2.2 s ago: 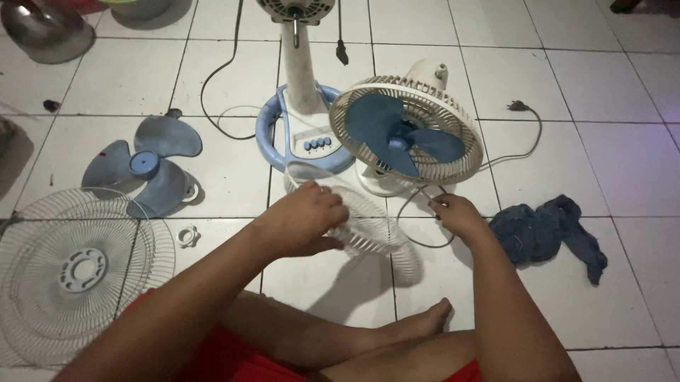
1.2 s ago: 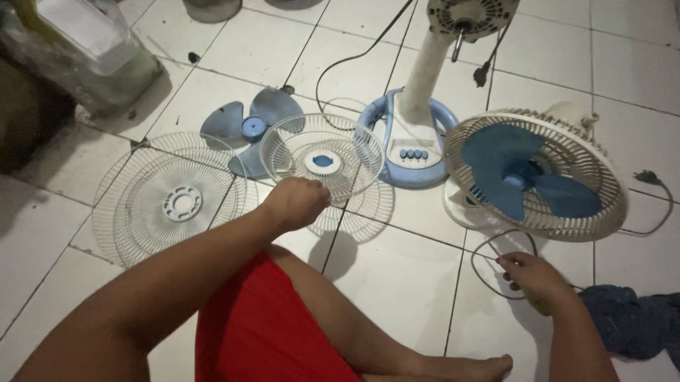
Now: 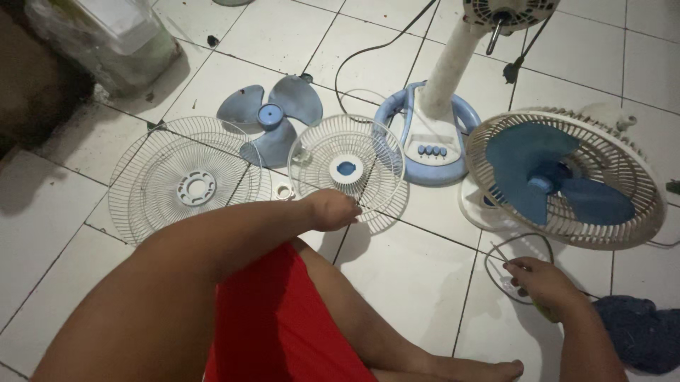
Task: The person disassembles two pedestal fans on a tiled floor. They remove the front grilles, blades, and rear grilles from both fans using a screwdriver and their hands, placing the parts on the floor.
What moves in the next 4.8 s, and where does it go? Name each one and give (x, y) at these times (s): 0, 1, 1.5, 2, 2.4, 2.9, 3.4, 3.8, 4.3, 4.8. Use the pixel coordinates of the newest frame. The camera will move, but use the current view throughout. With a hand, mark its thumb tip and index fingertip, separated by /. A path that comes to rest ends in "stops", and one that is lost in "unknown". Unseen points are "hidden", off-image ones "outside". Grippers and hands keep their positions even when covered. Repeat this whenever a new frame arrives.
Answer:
small white front grille with blue badge: (346, 170) (361, 177) stops
lime green screwdriver: (533, 294) (529, 290) (523, 284) (502, 257) (344, 192) (283, 182) (287, 186) (289, 185) (319, 167) (513, 233)
large grey-blue fan blade: (270, 116) (269, 111) (264, 103) (261, 104) (275, 106) stops
white round blade cap: (302, 156) hidden hidden hidden (256, 168) (251, 185) (247, 201) stops
left hand: (352, 224)/(349, 218) (287, 161)/(296, 133) (292, 150)/(303, 120) (295, 152)/(290, 133) (258, 170)/(240, 162) (255, 173)/(242, 157) (283, 193)/(278, 188) (268, 179)/(262, 157) (261, 161)/(235, 144) (508, 160)/(507, 125)
right hand: (509, 267)/(511, 267) (505, 264)/(507, 268) (505, 261)/(506, 267) (484, 247)/(482, 249) (342, 166)/(330, 169) (270, 173)/(277, 156) (276, 179)/(279, 166) (277, 179)/(281, 165) (305, 167)/(319, 145) (501, 234)/(502, 235)

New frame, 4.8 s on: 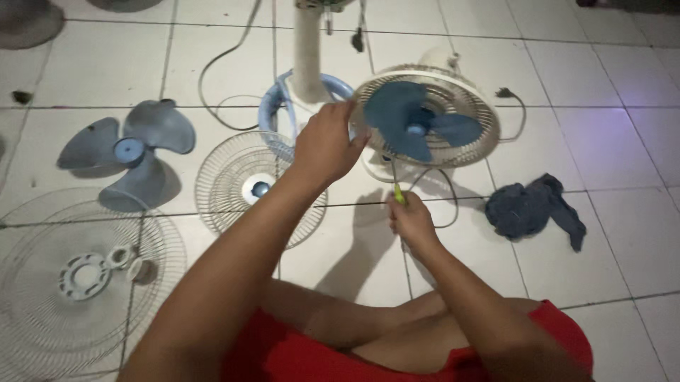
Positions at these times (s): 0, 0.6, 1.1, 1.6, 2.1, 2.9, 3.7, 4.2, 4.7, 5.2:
lime green screwdriver: (398, 193) (429, 213) (432, 220) (435, 226) (439, 232) stops
small bright blue fan blade: (418, 123) (418, 123) (417, 134) (417, 133) (420, 137) (418, 138) (428, 135) (421, 141) (420, 141) (412, 143)
small blue blade cap: (416, 129) (416, 129) (422, 143) hidden hidden (445, 138) (445, 138) (435, 147) (435, 148) (425, 149)
black smartphone: hidden hidden hidden outside outside outside (597, 278) stops
cream table fan with rear grille: (425, 114) (425, 116) (432, 119) (435, 125) stops
left hand: (362, 139)/(349, 108) (363, 116)/(359, 108) (442, 140)/(434, 117) (455, 126)/(443, 126) (442, 131)/(433, 132) (424, 135)/(419, 138) (437, 134)/(433, 132) (434, 138)/(424, 140) (424, 141)/(419, 139) (422, 136)/(413, 140)
right hand: (388, 199)/(390, 198) (422, 217)/(434, 218) (442, 146)/(426, 151) (440, 139)/(423, 145) (459, 205)/(473, 183) (592, 319)/(646, 344) (473, 181)/(469, 188) (434, 150)/(420, 148) (434, 148)/(425, 159) (426, 150)/(419, 157)

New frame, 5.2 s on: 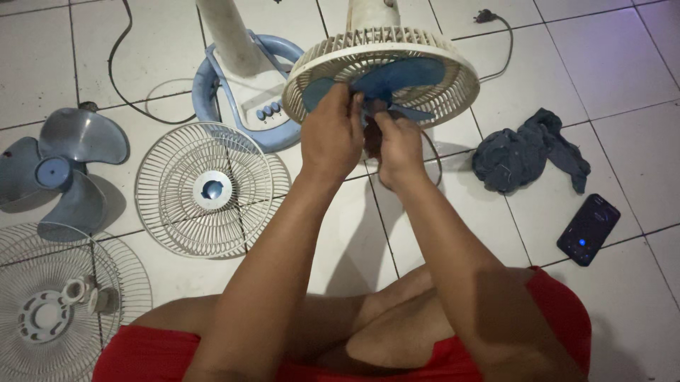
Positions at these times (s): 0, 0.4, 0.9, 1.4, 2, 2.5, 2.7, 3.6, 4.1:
small bright blue fan blade: (374, 95) (375, 90) (378, 92) (379, 89) (378, 84) (376, 87) (375, 87) (407, 89) (402, 82)
cream table fan with rear grille: (380, 76) (380, 76) (380, 76) (380, 76) (380, 76) (380, 76) (380, 76) (389, 69) (388, 64)
left hand: (360, 95)/(351, 102) (339, 100)/(334, 112) (332, 114)/(340, 110) (331, 115)/(342, 113) (332, 113)/(342, 112) (328, 115)/(338, 116) (328, 115)/(336, 117) (433, 41)/(423, 25) (447, 38)/(420, 19)
right hand: (378, 108)/(372, 118) (394, 105)/(370, 116) (388, 112)/(384, 121) (362, 129)/(395, 108) (362, 126)/(397, 108) (363, 161)/(366, 155) (359, 146)/(368, 133) (394, 89)/(366, 94) (395, 90)/(391, 76)

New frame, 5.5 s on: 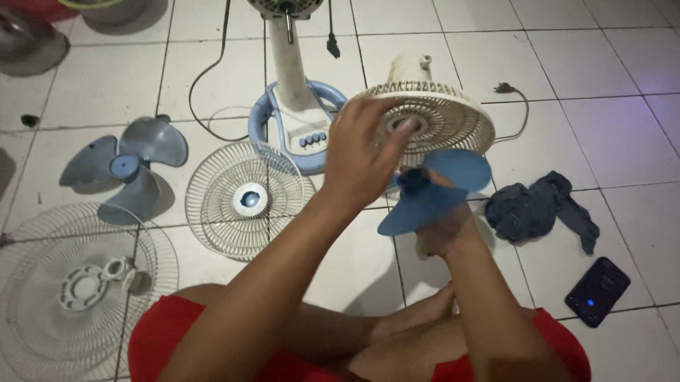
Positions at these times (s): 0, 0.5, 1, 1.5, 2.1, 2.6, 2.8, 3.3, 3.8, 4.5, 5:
small white front grille with blue badge: (250, 199) (250, 199) (250, 199) (250, 199) (250, 199) (250, 199) (246, 204) (197, 199) (205, 196) stops
lime green screwdriver: (423, 238) (423, 238) (423, 238) (423, 238) (423, 238) (423, 238) (423, 238) (423, 238) (423, 238) (423, 238) (424, 216)
small bright blue fan blade: (416, 185) (374, 192) (346, 207) (300, 202) (365, 258) (348, 253) (346, 251) (330, 248) (299, 240) (287, 235) (287, 235)
left hand: (409, 127)/(399, 105) (347, 253)/(340, 177) (325, 236)/(328, 200) (292, 223)/(282, 197) (358, 272)/(355, 248) (345, 246)/(327, 227) (298, 215)/(290, 209) (246, 209)/(246, 214) (313, 228)/(307, 210) (352, 205)/(343, 188) (403, 129)/(396, 80)
right hand: (435, 173)/(415, 175) (386, 193)/(373, 189) (350, 205)/(346, 201) (373, 195)/(368, 197) (390, 197)/(399, 192) (380, 215)/(389, 208) (366, 247)/(381, 242) (351, 256)/(361, 249) (338, 243)/(336, 224) (385, 204)/(391, 196) (423, 223)/(430, 221)

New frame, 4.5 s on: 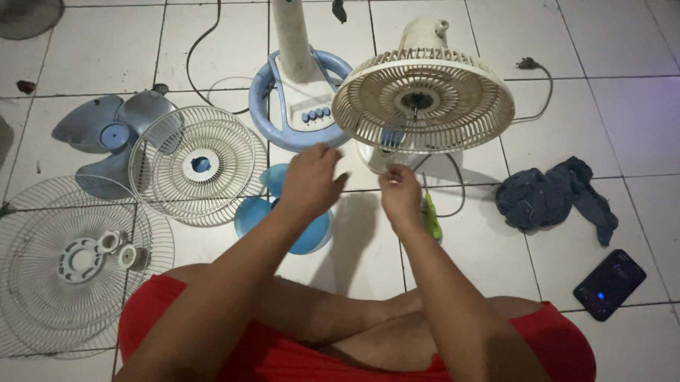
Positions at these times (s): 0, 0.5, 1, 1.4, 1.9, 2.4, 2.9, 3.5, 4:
lime green screwdriver: (431, 215) (424, 189) (407, 175) (380, 184) (370, 200) (388, 163) (393, 173) (389, 182) (381, 171)
left hand: (347, 177)/(338, 158) (403, 92)/(397, 32) (387, 144)/(379, 136) (381, 146)/(386, 143) (350, 150)/(359, 145) (371, 164)/(376, 153) (379, 181)/(381, 172) (369, 145)/(366, 142) (398, 158)/(398, 145)
right hand: (383, 176)/(389, 168) (422, 198)/(429, 196) (399, 177)/(405, 165) (378, 186)/(375, 170) (366, 206)/(378, 189) (400, 179)/(402, 159) (410, 186)/(413, 170) (395, 194)/(392, 186) (396, 183)/(389, 167)

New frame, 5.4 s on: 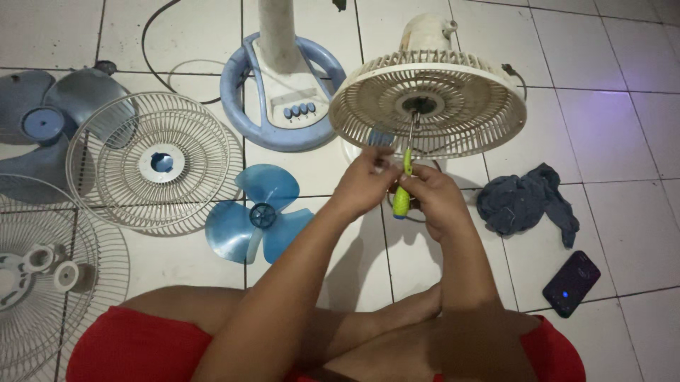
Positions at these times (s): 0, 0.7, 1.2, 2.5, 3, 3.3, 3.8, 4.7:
left hand: (399, 168)/(388, 150) (415, 197)/(411, 173) (407, 189)/(388, 159) (409, 193)/(384, 154) (404, 187)/(380, 150) (411, 192)/(385, 149) (402, 191)/(382, 157) (406, 191)/(380, 156)
right hand: (405, 176)/(397, 173) (412, 171)/(401, 175) (410, 171)/(402, 178) (404, 170)/(399, 163) (408, 172)/(400, 160) (398, 168)/(397, 162) (405, 166)/(398, 158) (397, 169)/(403, 154)

